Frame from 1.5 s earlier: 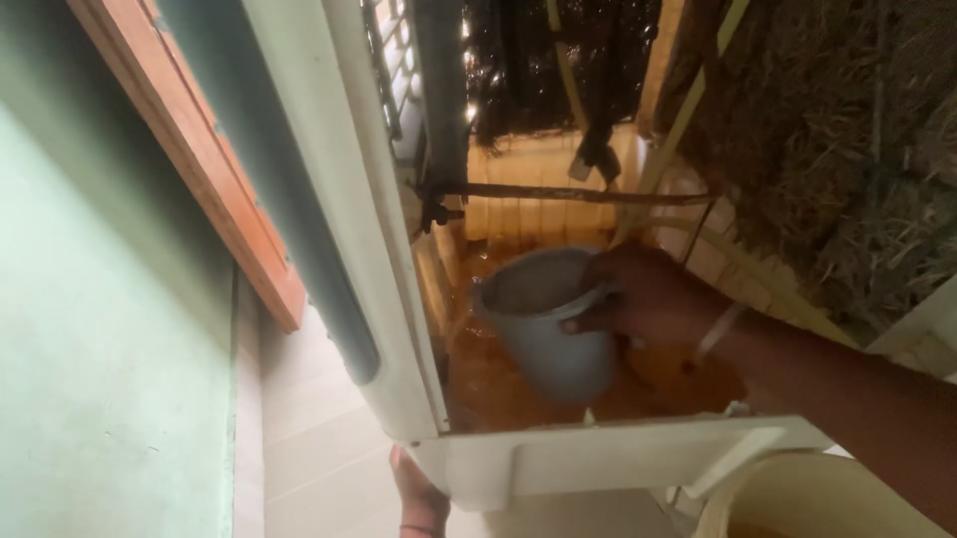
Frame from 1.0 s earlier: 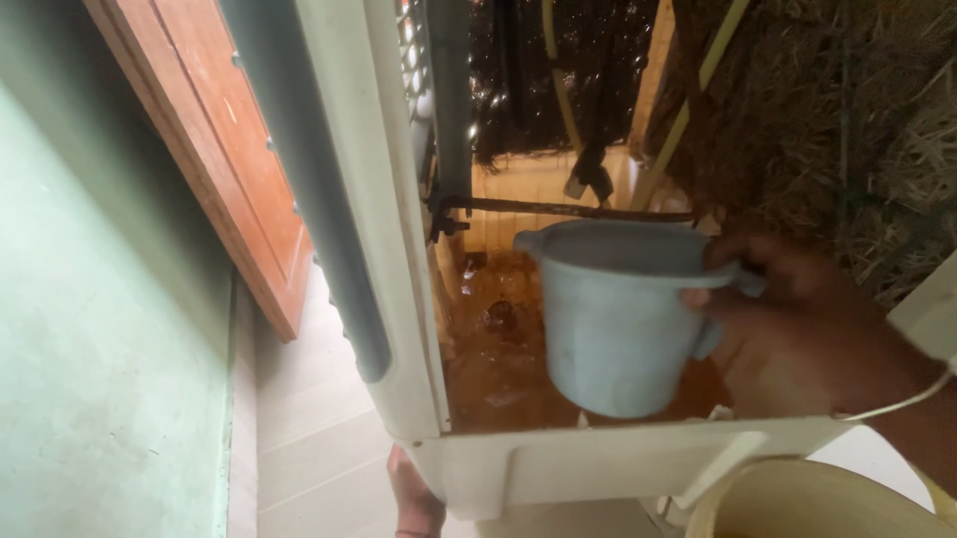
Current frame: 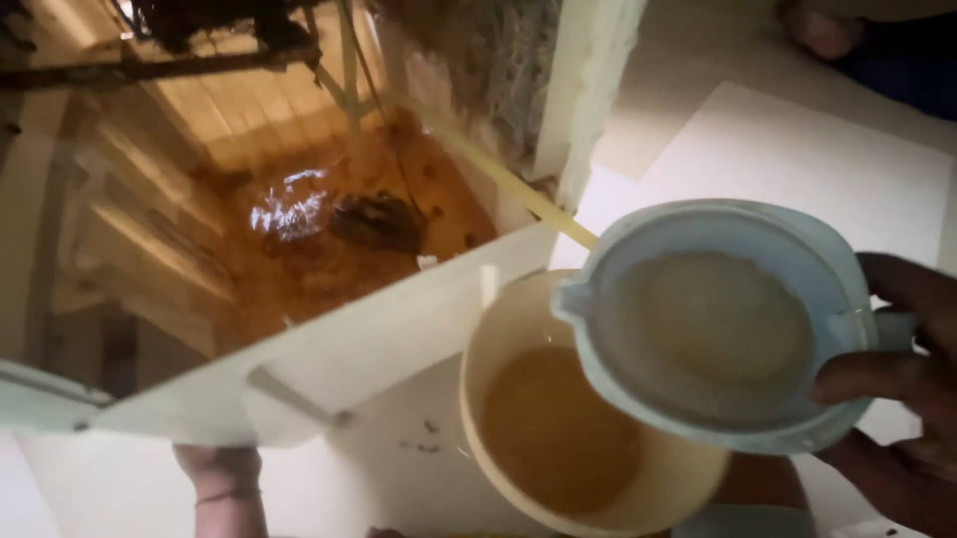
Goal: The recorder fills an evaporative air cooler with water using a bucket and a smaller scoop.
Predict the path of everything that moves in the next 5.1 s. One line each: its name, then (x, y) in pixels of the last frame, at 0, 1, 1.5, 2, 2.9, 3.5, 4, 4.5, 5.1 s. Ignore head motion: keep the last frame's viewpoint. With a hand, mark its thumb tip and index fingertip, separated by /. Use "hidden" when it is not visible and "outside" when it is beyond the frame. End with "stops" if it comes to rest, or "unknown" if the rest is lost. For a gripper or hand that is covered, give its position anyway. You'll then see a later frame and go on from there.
light blue plastic mug: (715, 326) (761, 208) (634, 175) (519, 145) (355, 224) (351, 217) (351, 163) (404, 153) (768, 212)
left hand: (229, 391)/(221, 376) (226, 379)/(237, 358) (213, 382)/(219, 361) (228, 401)/(248, 376) unknown
right hand: (785, 420)/(819, 360) (774, 338)/(771, 271) unknown

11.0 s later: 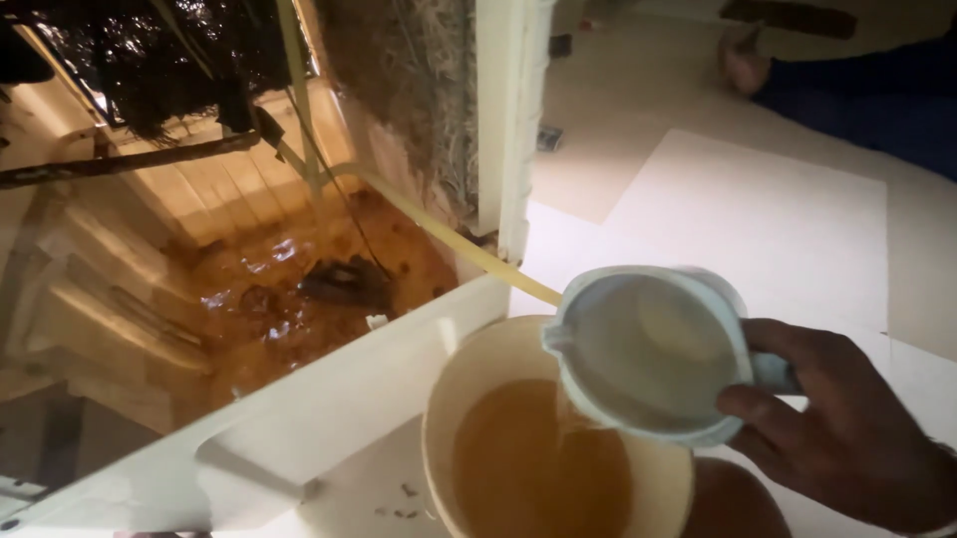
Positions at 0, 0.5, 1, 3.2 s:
light blue plastic mug: (652, 353) (670, 293) (754, 189) (300, 310)
right hand: (723, 445)/(729, 391) (722, 375)/(717, 315) (777, 332)/(777, 304) (309, 322)/(283, 304)

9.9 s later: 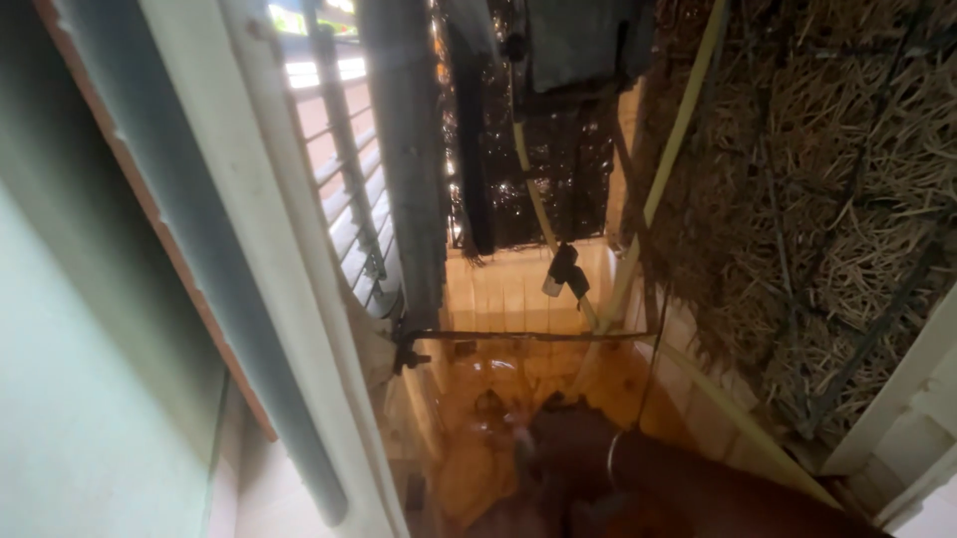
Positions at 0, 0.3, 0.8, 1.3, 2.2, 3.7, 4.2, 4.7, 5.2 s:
light blue plastic mug: (535, 475) (548, 483) (592, 468) (605, 420) outside outside outside (797, 445) (548, 410)
left hand: (569, 510)/(557, 474) (571, 506)/(548, 483) (552, 454)/(541, 454) (519, 452)/(497, 397) (542, 435)/(543, 414) (554, 436)/(557, 429) (557, 426)/(558, 416) (509, 433)/(510, 417) (500, 468)/(502, 445)
right hand: (561, 496)/(546, 482) (572, 492)/(559, 484) (604, 479)/(597, 446) (657, 414)/(656, 387) outside outside outside unknown

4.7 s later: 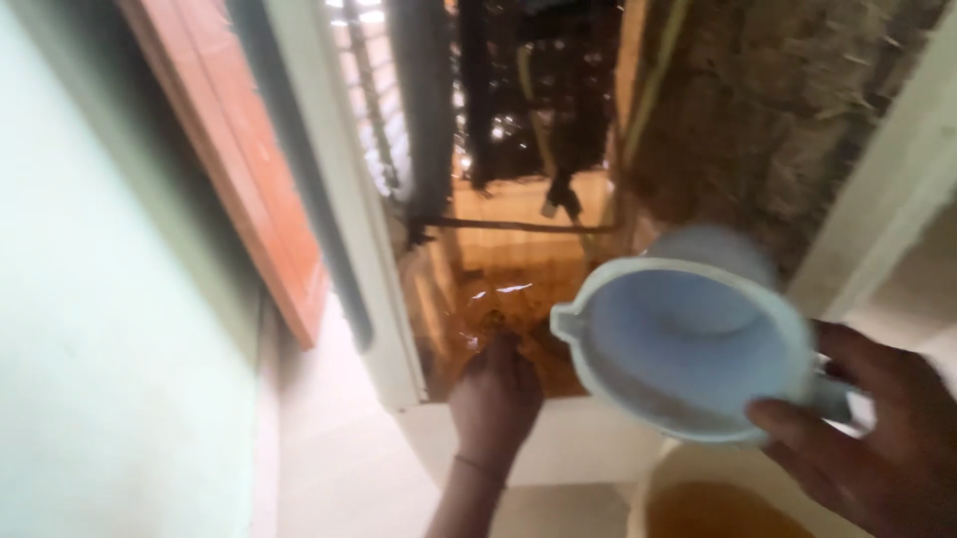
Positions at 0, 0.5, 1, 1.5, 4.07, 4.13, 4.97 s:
light blue plastic mug: (790, 365) (556, 340) (566, 358) (566, 359) (909, 513) (920, 519) (921, 516)
left hand: (520, 356)/(521, 343) (511, 389)/(513, 369) (509, 400)/(501, 396) (500, 395)/(497, 398) (512, 357)/(520, 348) (515, 357)/(523, 346) (519, 364)/(528, 353)

